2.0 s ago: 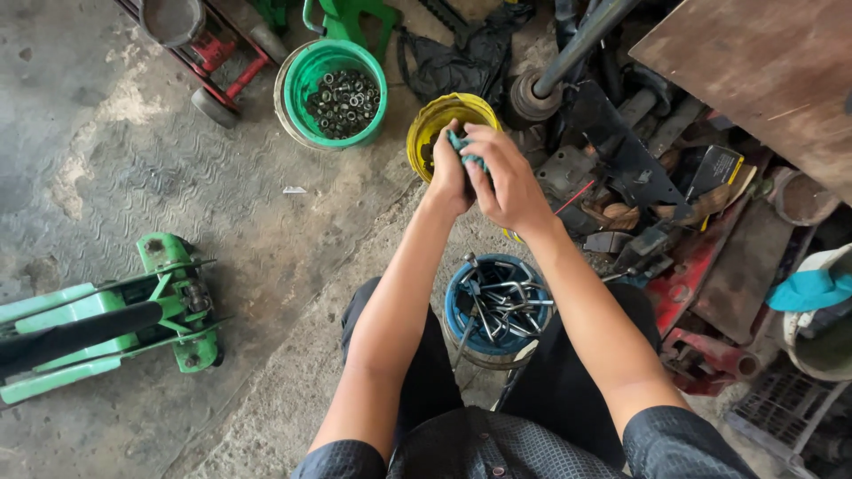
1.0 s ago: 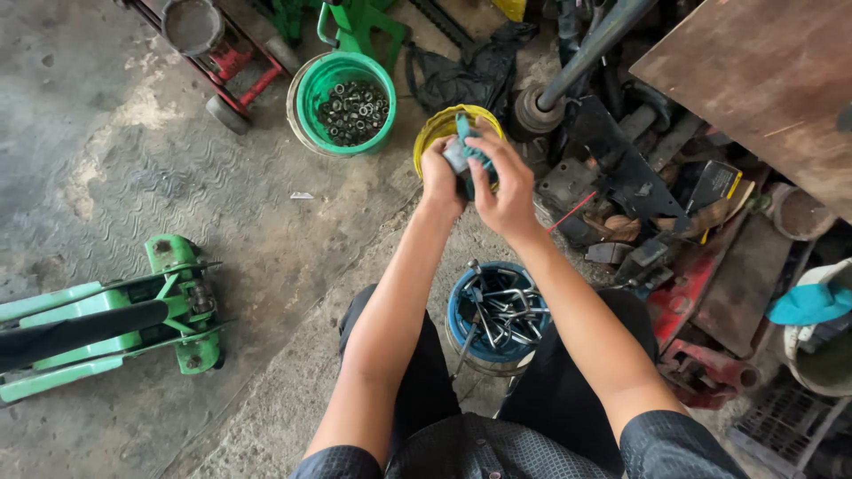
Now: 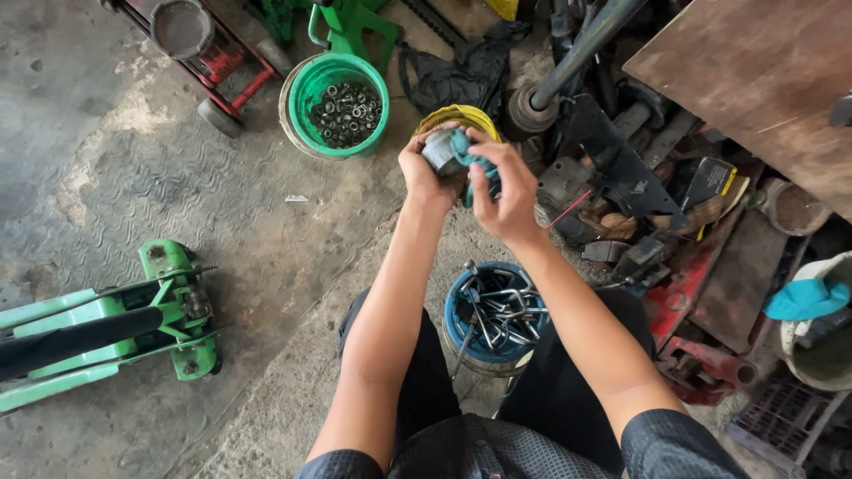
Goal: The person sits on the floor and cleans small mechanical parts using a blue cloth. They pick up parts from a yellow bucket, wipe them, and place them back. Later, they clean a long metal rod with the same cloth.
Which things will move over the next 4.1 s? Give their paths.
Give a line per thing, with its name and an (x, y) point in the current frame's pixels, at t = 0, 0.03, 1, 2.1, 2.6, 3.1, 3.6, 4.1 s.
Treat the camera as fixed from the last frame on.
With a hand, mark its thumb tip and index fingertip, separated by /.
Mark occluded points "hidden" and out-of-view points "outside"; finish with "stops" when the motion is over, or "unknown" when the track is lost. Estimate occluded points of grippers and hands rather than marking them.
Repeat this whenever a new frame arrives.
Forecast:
teal cleaning cloth: (475, 162) (478, 162) (500, 144) (506, 139) (489, 158) (499, 157) (500, 165) (497, 167)
cylindrical metal bushing: (443, 152) (445, 153) (474, 140) (478, 140) (455, 154) (466, 166) stops
left hand: (425, 133)/(452, 121) (427, 133)/(454, 122) (456, 133)/(476, 111) (456, 118)/(472, 110) (443, 126)/(473, 107) (457, 137)/(473, 104) (459, 139)/(472, 122) (462, 137)/(477, 137)
right hand: (475, 162)/(474, 148) (478, 160)/(477, 145) (485, 145)/(495, 131) (481, 146)/(505, 122) (507, 145)/(496, 152) (497, 150)/(481, 145) (466, 161)/(489, 142) (489, 148)/(483, 138)

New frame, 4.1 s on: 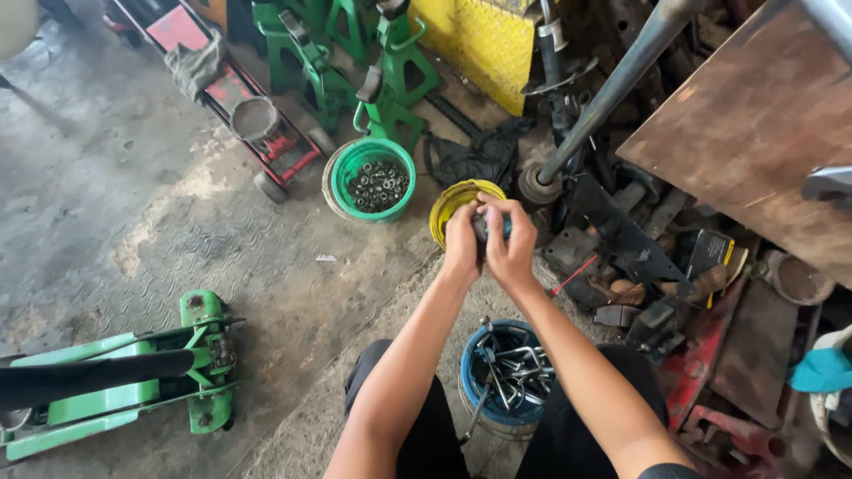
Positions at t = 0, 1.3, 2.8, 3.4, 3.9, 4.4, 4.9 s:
teal cleaning cloth: (499, 224) (506, 229) (494, 248) (525, 246) (499, 234) (520, 234) (490, 228)
cylindrical metal bushing: (481, 226) (487, 228) (482, 239) (506, 231) (490, 243) (488, 231) (478, 240)
left hand: (472, 204)/(485, 204) (486, 203)/(490, 194) (494, 240)/(487, 216) (531, 251)/(507, 202) (499, 253)/(493, 214) (505, 226)/(498, 215) (462, 220)/(478, 218)
right hand: (492, 208)/(487, 201) (502, 219)/(501, 208) (506, 217)/(492, 216) (533, 225)/(518, 198) (500, 234)/(495, 207) (535, 214)/(513, 209) (491, 228)/(486, 207)

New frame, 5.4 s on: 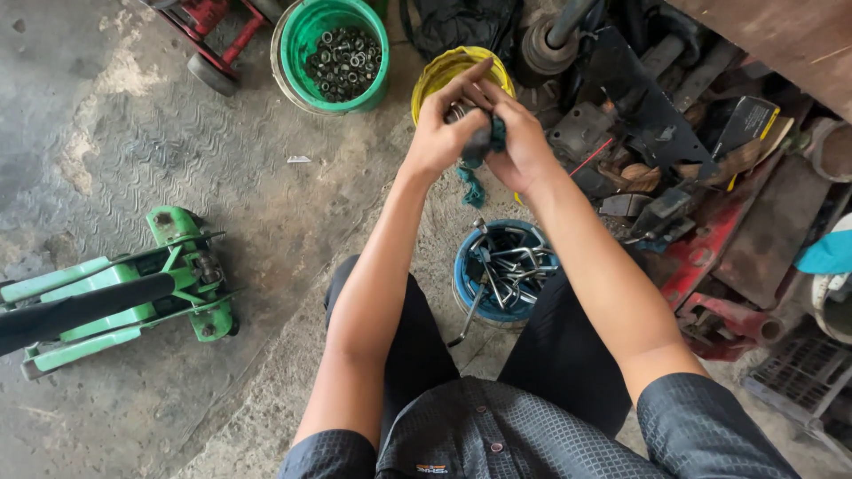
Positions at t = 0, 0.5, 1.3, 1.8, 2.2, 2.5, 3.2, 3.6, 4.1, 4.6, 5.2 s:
teal cleaning cloth: (490, 137) (514, 112) (513, 115) (510, 120) (517, 122) (520, 119) (530, 116) (526, 118) (519, 120) (513, 119) (483, 128)
cylindrical metal bushing: (465, 120) (450, 111) (433, 101) (429, 102) stops
small teal cloth scrap: (470, 186) (470, 186) (470, 186) (470, 186) (470, 186) (470, 186) (470, 186) (470, 186) (480, 168) (466, 170) (400, 177)
long metal bolt: hidden hidden hidden hidden hidden hidden hidden (478, 205) (485, 203) (493, 201) (483, 111)
left hand: (479, 120)/(484, 108) (420, 86)/(418, 90) (436, 100)/(418, 77) (435, 100)/(423, 90) (417, 94)/(402, 81) (445, 95)/(439, 86) (473, 138)/(465, 140) (472, 189)/(462, 188) (469, 203)/(452, 181) (486, 216)/(479, 207) (495, 131)/(501, 130)
right hand: (494, 104)/(475, 74) (521, 82)/(518, 65) (519, 78)/(515, 68) (515, 83)/(511, 73) (523, 82)/(519, 75) (522, 82)/(518, 75) (540, 69)/(527, 73) (534, 71)/(525, 73) (521, 74)/(514, 76) (516, 76)/(508, 80) (493, 98)/(466, 111)

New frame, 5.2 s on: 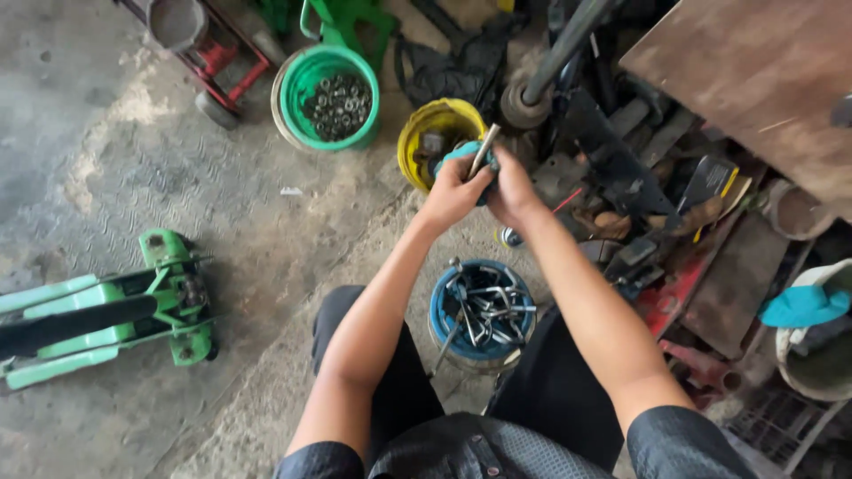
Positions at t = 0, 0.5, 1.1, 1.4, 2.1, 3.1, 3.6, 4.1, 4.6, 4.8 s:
teal cleaning cloth: (482, 166) (494, 150) (530, 151) (515, 153) (457, 188) (479, 147) (462, 157) (467, 144) (484, 143) (483, 151)
long metal bolt: (482, 152) (484, 171) (496, 175) (485, 179) (434, 165) (474, 132) (457, 137) (459, 129) (479, 172) (466, 173)
left hand: (493, 169)/(498, 168) (483, 168)/(480, 194) (494, 179)/(487, 196) (482, 173)/(475, 200) (444, 162)/(439, 171) (473, 177)/(471, 179) (455, 167)/(458, 174) (450, 158)/(444, 165) (475, 180)/(474, 202) (455, 181)/(451, 188)
right hand: (490, 141)/(467, 151) (519, 114)/(493, 124) (566, 102)/(539, 128) (541, 90)/(520, 130) (442, 158)/(451, 161) (474, 117)/(469, 128) (465, 127)/(449, 120) (458, 127)/(462, 134) (488, 115)/(481, 133) (473, 126)/(481, 147)

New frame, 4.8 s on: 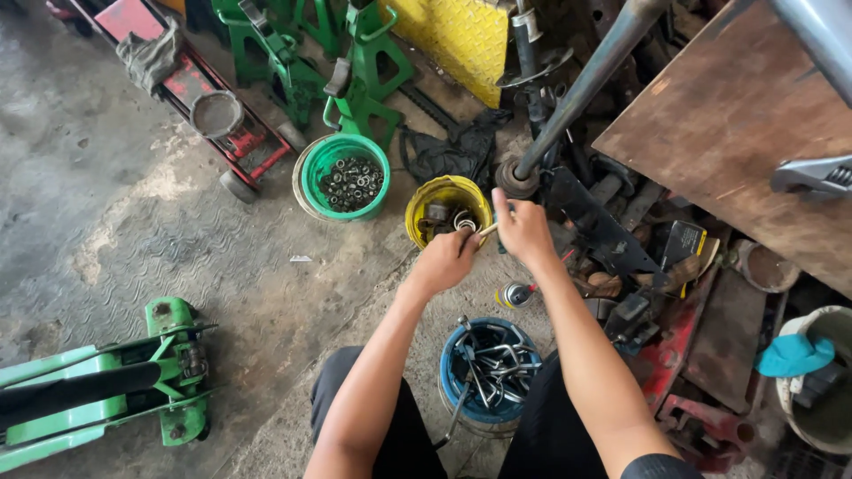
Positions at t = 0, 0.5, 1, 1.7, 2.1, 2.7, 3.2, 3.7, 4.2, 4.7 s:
teal cleaning cloth: (502, 213) (495, 211) (514, 213) (534, 198) (537, 195) (539, 153) (540, 115) (581, 215) (534, 227) (519, 216)
long metal bolt: (487, 232) (464, 225) (452, 229) (486, 225) (486, 225) hidden hidden hidden hidden hidden
long T-handled metal rod: (606, 60) (606, 60) (606, 60) (606, 60) (644, 93) (641, 73) (630, 160) (582, 246) (548, 273) (541, 277)
left hand: (479, 238)/(473, 245) (467, 239)/(471, 225) (454, 232)/(456, 222) (559, 84)/(536, 24) outside (709, 35)/(696, 13) (710, 182)/(693, 151) (584, 151)/(502, 67) (559, 156)/(486, 104) (569, 153)/(470, 94)
right hand: (494, 192)/(499, 210) (475, 201)/(492, 210) (496, 199)/(511, 218) (542, 190)/(535, 186) (549, 184)/(541, 181) (619, 55)/(616, 34) (600, 103)/(574, 86) (591, 212)/(554, 206) (542, 224)/(517, 230) (533, 213)/(518, 213)

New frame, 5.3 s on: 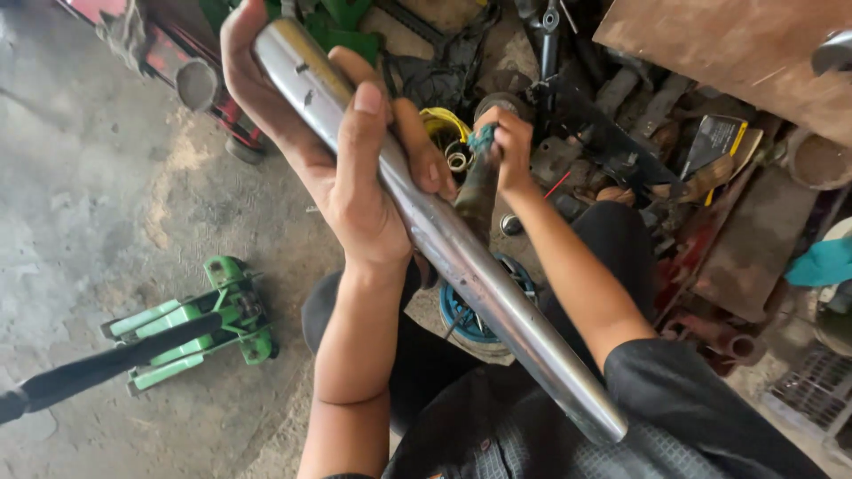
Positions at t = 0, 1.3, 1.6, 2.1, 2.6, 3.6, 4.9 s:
teal cleaning cloth: (482, 138) (490, 116) (506, 133) (481, 168) (510, 217) (167, 229) (463, 292)
long T-handled metal rod: (471, 213) (478, 204) (477, 180) (450, 198) (451, 232) (434, 259) (444, 188)
left hand: (371, 97)/(251, 45) (394, 69)/(268, 5) (370, 43)/outside (326, 40)/outside (273, 35)/outside (330, 149)/(379, 71) (430, 175)/(448, 150)
right hand: (495, 131)/(479, 137) (498, 108)/(487, 109) (506, 112)/(495, 107) (490, 143)/(458, 134) (560, 276)/(521, 256) (227, 206)/(192, 222) (504, 260)/(408, 266)

